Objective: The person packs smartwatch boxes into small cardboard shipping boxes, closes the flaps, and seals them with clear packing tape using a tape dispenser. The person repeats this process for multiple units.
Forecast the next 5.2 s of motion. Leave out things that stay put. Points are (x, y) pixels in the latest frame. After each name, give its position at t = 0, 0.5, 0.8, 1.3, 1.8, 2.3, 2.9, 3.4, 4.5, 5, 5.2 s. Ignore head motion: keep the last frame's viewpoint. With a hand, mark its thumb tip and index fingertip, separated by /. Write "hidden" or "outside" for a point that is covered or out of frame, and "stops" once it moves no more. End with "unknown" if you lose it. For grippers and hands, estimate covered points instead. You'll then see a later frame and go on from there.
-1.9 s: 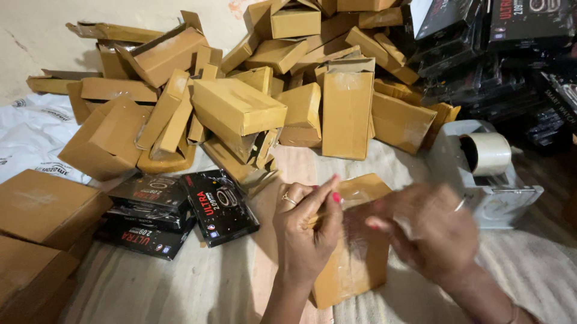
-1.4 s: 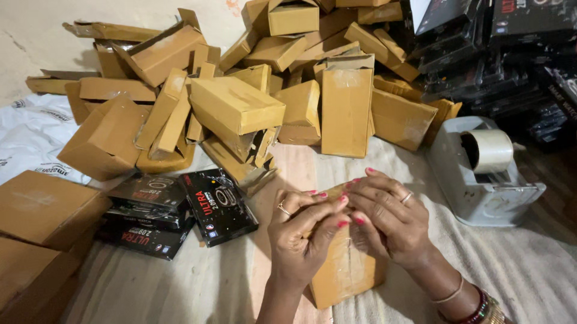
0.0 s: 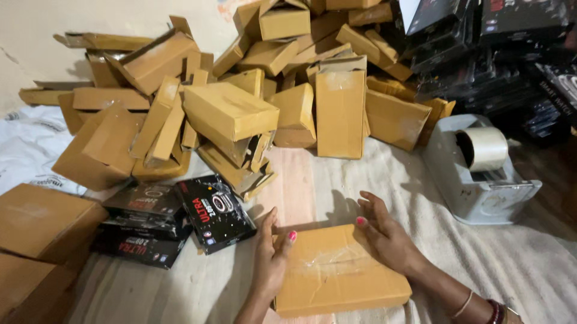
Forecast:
small taped cardboard shipping box: (338, 268) (336, 268) (339, 269) (330, 214) (341, 232) (336, 238) (334, 239) (343, 242) outside (35, 268) (35, 268)
left hand: (292, 233)/(274, 211) (347, 245)/(310, 210) (320, 246)/(265, 218) (250, 245)/(261, 225) (327, 205)/(300, 180) (328, 215)/(293, 189) (285, 215)/(270, 206) (298, 247)/(293, 234) outside/(24, 258) (291, 165)/(293, 160) (308, 167)/(309, 164)
right hand: (360, 219)/(360, 195) (321, 239)/(320, 203) (351, 229)/(364, 188) (403, 186)/(398, 182) (310, 231)/(305, 191) (336, 215)/(340, 182) (360, 203)/(363, 185) (389, 178)/(365, 182) (372, 186)/(363, 193) (362, 175)/(358, 176) (361, 167)/(357, 172)

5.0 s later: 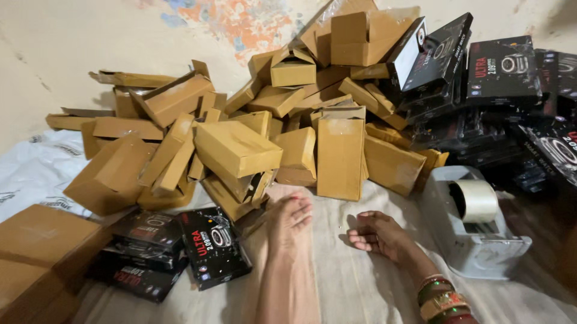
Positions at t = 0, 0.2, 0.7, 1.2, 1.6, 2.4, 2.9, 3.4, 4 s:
cardboard shipping box with white lining: (370, 39) (370, 39) (370, 39) (370, 39) (370, 39) (341, 55) (357, 215) (346, 219) (347, 227)
left hand: (294, 202)/(296, 197) (311, 205)/(311, 202) (301, 204)/(304, 204) (308, 204)/(312, 204) (316, 206)/(318, 206) (315, 205)/(318, 208) (272, 192)/(289, 194) (309, 213)/(297, 211) (309, 232)/(292, 197)
right hand: (363, 216)/(359, 217) (363, 208)/(359, 213) (354, 209)/(353, 213) (353, 206)/(353, 204) (362, 154)/(364, 149) (362, 49)/(364, 42) (423, 213)/(409, 207) (367, 216)/(370, 213) (385, 253)/(389, 221)

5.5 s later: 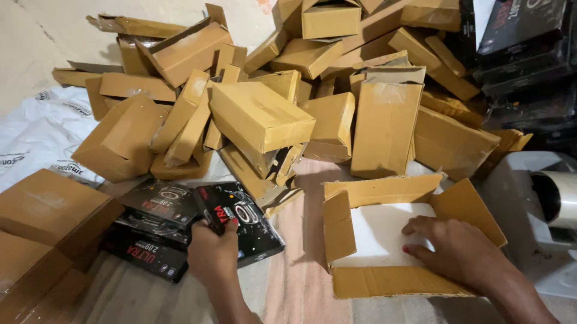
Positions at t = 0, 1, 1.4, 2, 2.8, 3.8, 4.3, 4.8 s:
cardboard shipping box with white lining: (401, 238) (392, 185) (392, 185) (392, 185) (392, 185) (392, 185) (392, 185) (377, 198)
black ULTRA smartwatch box: (239, 221) (433, 246) (406, 210) (460, 194) (398, 239) (417, 245) (532, 180) (509, 105)
left hand: (233, 221)/(205, 225) (408, 248)/(395, 213) (388, 214)/(374, 197) (393, 227)/(392, 203) (370, 214)/(299, 182) (382, 230)/(316, 166) (351, 208)/(344, 187) (348, 194)/(342, 194)
right hand: (404, 248)/(407, 233) (441, 215)/(432, 202) (413, 271)/(417, 188) (558, 211)/(506, 193) (466, 257)/(408, 229) (477, 281)/(409, 222) (524, 259)/(567, 156) (430, 173)/(509, 117)

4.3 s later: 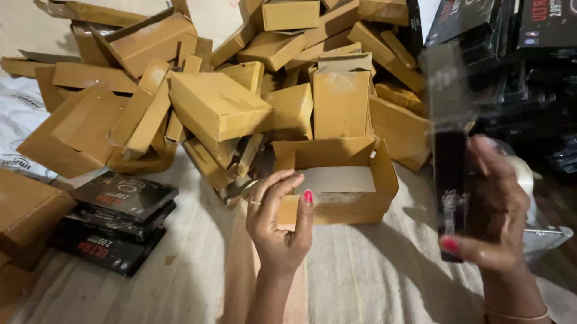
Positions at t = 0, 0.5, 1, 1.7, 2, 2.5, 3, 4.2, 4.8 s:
cardboard shipping box with white lining: (334, 183) (333, 184) (320, 186) (322, 179) (322, 179) (322, 180) (325, 183) (328, 191) (326, 190)
black ULTRA smartwatch box: (449, 153) (429, 85) (301, 114) (314, 172) (314, 172) (316, 179) (321, 172) (321, 172) hidden
left hand: (307, 194)/(299, 174) (307, 182)/(303, 183) (281, 202)/(261, 171) (279, 211)/(254, 161) (278, 210)/(256, 161) (281, 210)/(259, 165) (309, 207)/(281, 168) (292, 189)/(283, 182) (293, 195)/(281, 171)
right hand: (456, 231)/(492, 136) (381, 158)/(449, 104) (324, 187)/(325, 110) (348, 210)/(336, 165) (362, 203)/(355, 162) (358, 207)/(358, 188) (352, 164)/(354, 158) (358, 195)/(349, 159) (360, 192)/(351, 167)

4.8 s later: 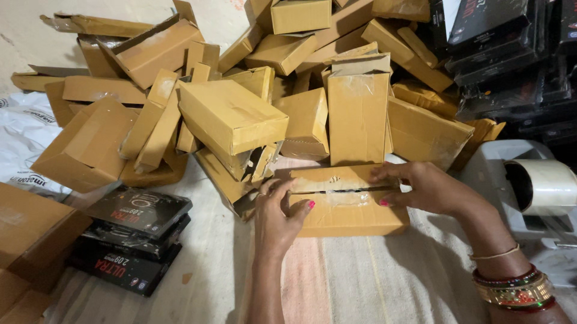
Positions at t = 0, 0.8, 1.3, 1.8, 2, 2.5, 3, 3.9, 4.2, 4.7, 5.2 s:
cardboard shipping box with white lining: (344, 201) (341, 200) (342, 202) (345, 219) (346, 222) (350, 219) (349, 221) (349, 222) (346, 221) stops
left hand: (309, 206)/(296, 181) (306, 199)/(310, 195) (366, 248)/(341, 169) (374, 259)/(351, 179) (380, 262)/(348, 178) (383, 258)/(360, 180) (381, 260)/(359, 181) (383, 263)/(352, 181) (385, 262)/(354, 181) (383, 260)/(346, 176) (381, 257)/(331, 179)
right hand: (381, 202)/(371, 174) (378, 231)/(371, 159) (383, 234)/(364, 165) (393, 251)/(373, 189) (374, 255)/(360, 184) (561, 226)/outside outside (507, 261)/(510, 252) (379, 212)/(381, 201) (385, 205)/(424, 135) (353, 183)/(364, 156)

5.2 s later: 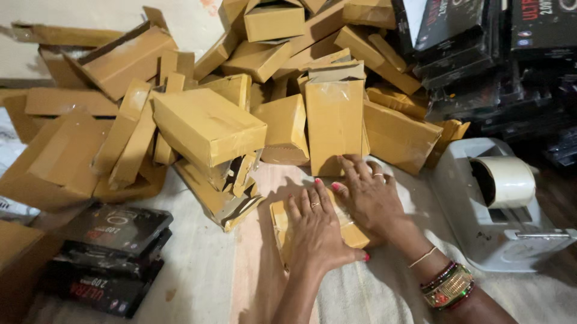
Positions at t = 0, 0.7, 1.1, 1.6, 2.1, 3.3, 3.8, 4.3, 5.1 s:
left hand: (365, 258)/(314, 184) (366, 257)/(319, 184) (363, 260)/(317, 185) (345, 256)/(314, 180) (338, 259)/(314, 188) (337, 259)/(290, 176) (340, 259)/(293, 178) (340, 258)/(296, 179) (339, 258)/(297, 180)
right hand: (336, 187)/(346, 160) (530, 214)/(560, 206) (546, 221)/(537, 220) (536, 263)/(537, 265) (433, 246)/(433, 234) (307, 194)/(314, 163) (364, 176)/(375, 151) (538, 211)/(570, 227) (575, 238)/(558, 244)

